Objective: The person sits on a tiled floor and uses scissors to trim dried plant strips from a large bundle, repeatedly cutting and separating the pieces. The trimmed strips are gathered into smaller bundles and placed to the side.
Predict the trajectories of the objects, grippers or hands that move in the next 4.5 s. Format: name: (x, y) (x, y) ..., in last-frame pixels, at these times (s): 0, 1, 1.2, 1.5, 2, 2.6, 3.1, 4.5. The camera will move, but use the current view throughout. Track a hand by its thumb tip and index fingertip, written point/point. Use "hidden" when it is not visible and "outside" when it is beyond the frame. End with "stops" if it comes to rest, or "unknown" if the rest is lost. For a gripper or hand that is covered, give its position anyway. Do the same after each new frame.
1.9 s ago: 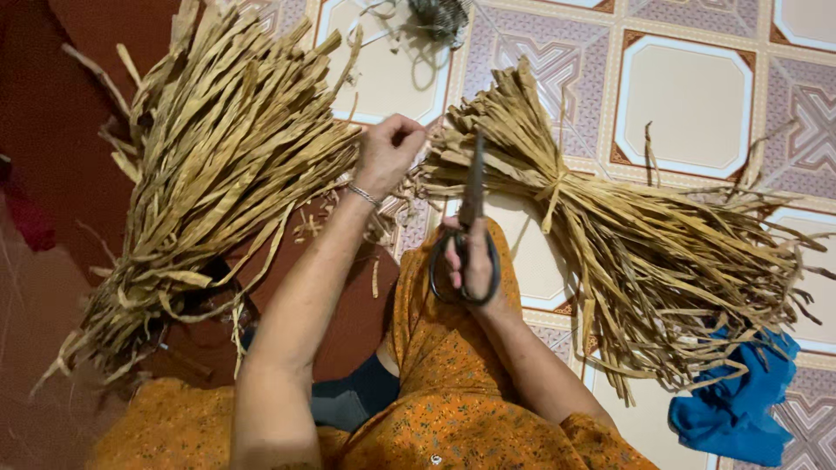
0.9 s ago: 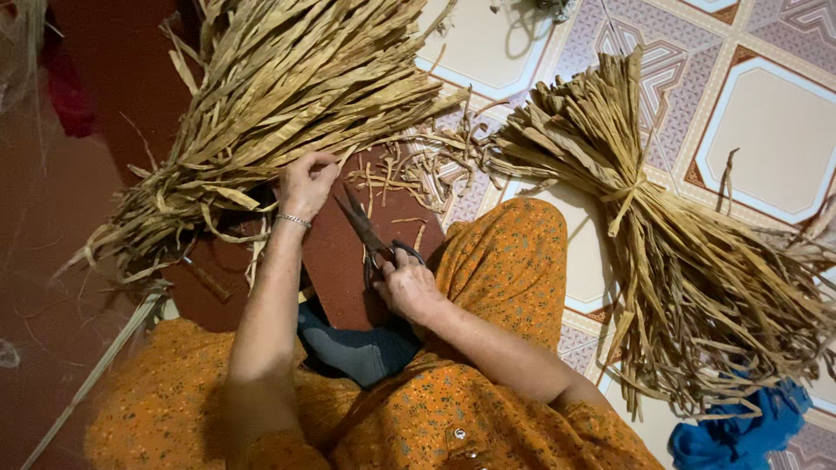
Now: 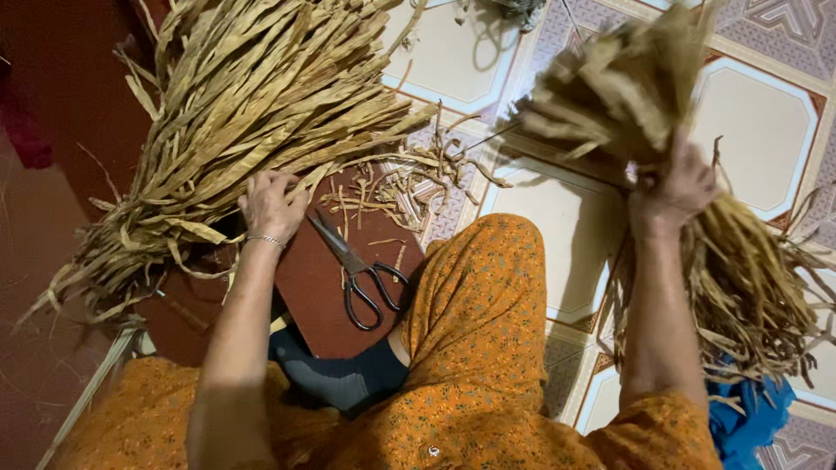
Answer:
smaller tied bundle of dried strips: (692, 215) (643, 204) stops
handful of long dried strips: hidden (327, 180) (333, 194) (331, 202) (343, 206) (371, 164) (381, 156) (459, 148)
left hand: (305, 195)/(294, 183) (304, 186)/(304, 186) (319, 202)/(312, 193) (326, 210)/(325, 202) (341, 212)/(342, 206) (300, 204)/(278, 184) (201, 214)/(180, 219) (314, 184)/(318, 178)
right hand: (651, 183)/(678, 136) (388, 168)/(387, 183) (366, 191)/(367, 194) (363, 180)/(370, 170) (375, 169)/(374, 179) (432, 119)/(437, 144) (450, 108)/(451, 124) (697, 72)/(684, 73)

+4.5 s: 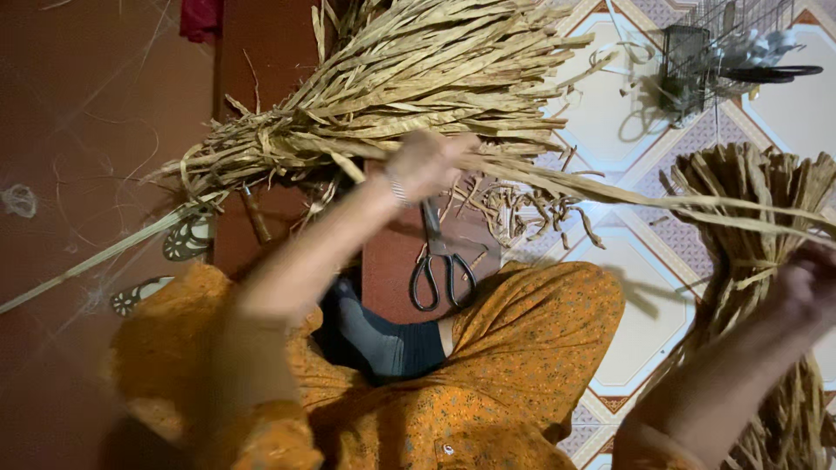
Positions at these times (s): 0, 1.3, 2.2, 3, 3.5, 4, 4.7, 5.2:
black-handled scissors: (436, 247) (436, 247) (442, 250) (481, 205) (479, 214) (482, 216) (495, 217) (483, 224)
handful of long dried strips: (601, 193) (410, 163) (396, 164) (412, 177) (415, 179) (419, 180) (415, 195) (414, 185)
left hand: (465, 160)/(470, 157) (435, 153)/(431, 156) (421, 148)/(416, 140) (439, 164)/(436, 160) (445, 171)/(441, 165) (448, 176)/(443, 171) (446, 150)/(455, 152) (447, 174)/(442, 170)
right hand: outside/(834, 229) (425, 206)/(431, 201) (447, 278)/(463, 249) (482, 214)/(470, 193) (479, 232)/(478, 197) (476, 229)/(477, 209) (490, 234)/(480, 214) (486, 237)/(467, 230)

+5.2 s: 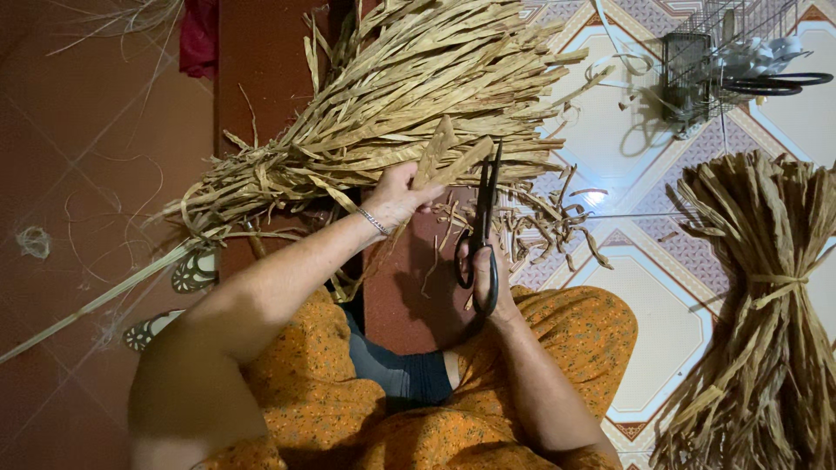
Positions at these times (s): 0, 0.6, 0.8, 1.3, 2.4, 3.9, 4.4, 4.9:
black-handled scissors: (481, 235) (476, 228) (483, 225) (464, 245) (494, 218) (506, 212) (453, 222) (445, 220)
handful of long dried strips: (411, 202) (420, 218) (412, 198) (399, 146) (436, 166) (434, 172) (428, 150) (451, 180)
left hand: (442, 189)/(437, 186) (447, 211)/(444, 201) (429, 192)/(426, 170) (425, 138)/(422, 134) (463, 160)/(461, 162) (457, 170)/(455, 170) (452, 137)/(453, 138) (461, 189)/(450, 120)
right hand: (484, 248)/(467, 241) (476, 241)/(469, 243) (467, 240)/(471, 233) (448, 253)/(468, 241) (505, 222)/(484, 228) (506, 213)/(493, 219) (451, 246)/(467, 212) (460, 186)/(462, 170)

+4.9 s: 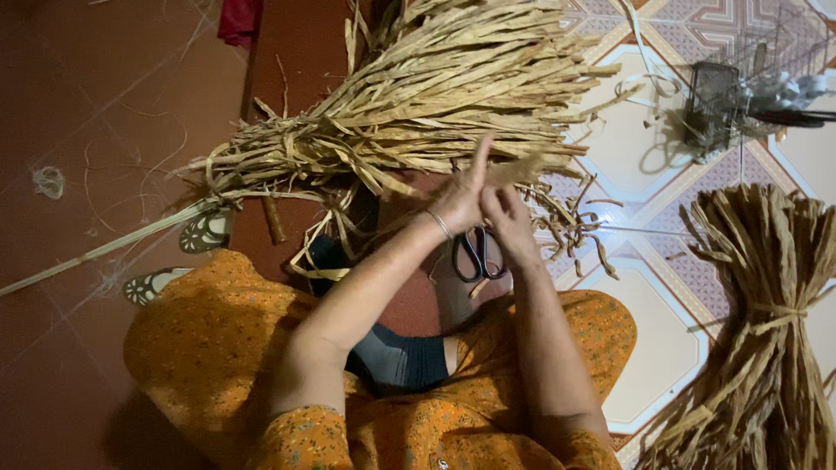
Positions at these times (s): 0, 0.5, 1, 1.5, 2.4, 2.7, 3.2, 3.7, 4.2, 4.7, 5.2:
handful of long dried strips: (477, 185) (551, 157) (588, 171) (617, 182) (522, 201) (508, 215) (495, 222) (557, 214) (591, 222) (558, 227) (506, 222)
left hand: (484, 195)/(485, 126) (377, 172)/(385, 157) (342, 170)/(346, 158) (394, 174)/(390, 171) (408, 131)/(407, 113) (436, 112)/(433, 108) (459, 175)/(459, 182) (420, 180)/(418, 171) (326, 207)/(333, 170) (370, 112)/(366, 109) (390, 118)/(390, 109)
right hand: (486, 192)/(489, 176) (677, 139)/(653, 132) unknown

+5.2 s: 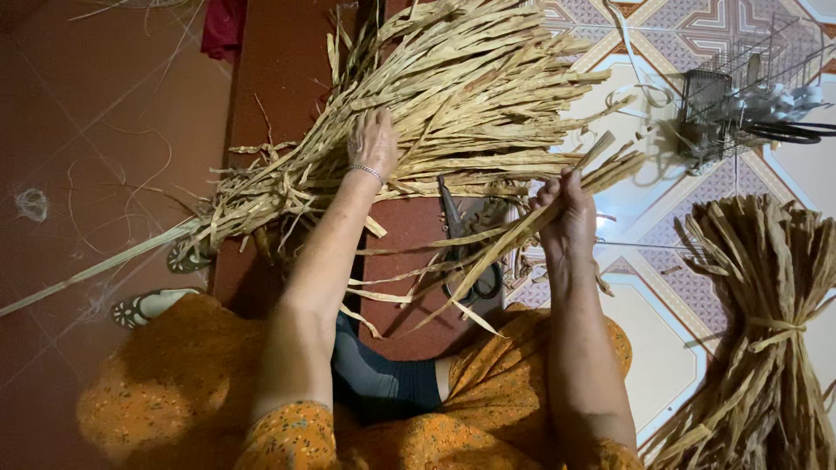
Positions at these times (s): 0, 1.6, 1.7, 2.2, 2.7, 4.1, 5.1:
large fan-shaped bundle of dried strips: (411, 111) (411, 111) (411, 111) (396, 121) stops
handful of long dried strips: (503, 239) (578, 210) hidden hidden hidden (524, 223) (539, 222)
left hand: (387, 135)/(387, 126) (318, 209)/(300, 179) (284, 207)/(271, 200) (293, 170)/(297, 180) (344, 135)/(329, 100) (454, 242)/(457, 196) (504, 277)/(499, 268)
right hand: (578, 172)/(564, 176) (817, 209)/(797, 208) unknown

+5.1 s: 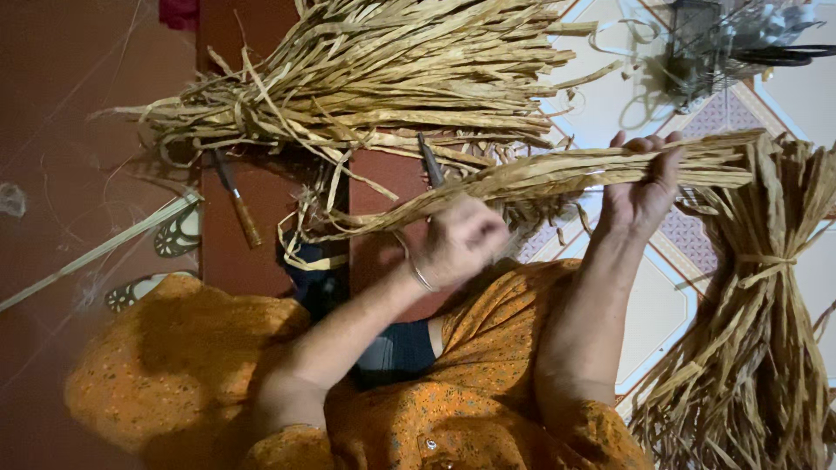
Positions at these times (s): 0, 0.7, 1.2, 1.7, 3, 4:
black-handled scissors: (440, 185) (440, 185) (440, 185) (441, 191) (465, 210) (461, 188)
handful of long dried strips: (536, 176) (491, 172) (307, 155) (121, 146) (327, 179) (321, 175)
left hand: (501, 233)/(496, 224) (359, 139)/(377, 137) (32, 55)/(117, 59) (305, 20)/(326, 35) (348, 167)/(349, 174) (334, 171)/(333, 169)
right hand: (683, 149)/(677, 136) (691, 151)/(685, 156) (473, 173)/(453, 175) (439, 219)/(453, 196) (476, 209)/(455, 217) (452, 187)/(454, 203)

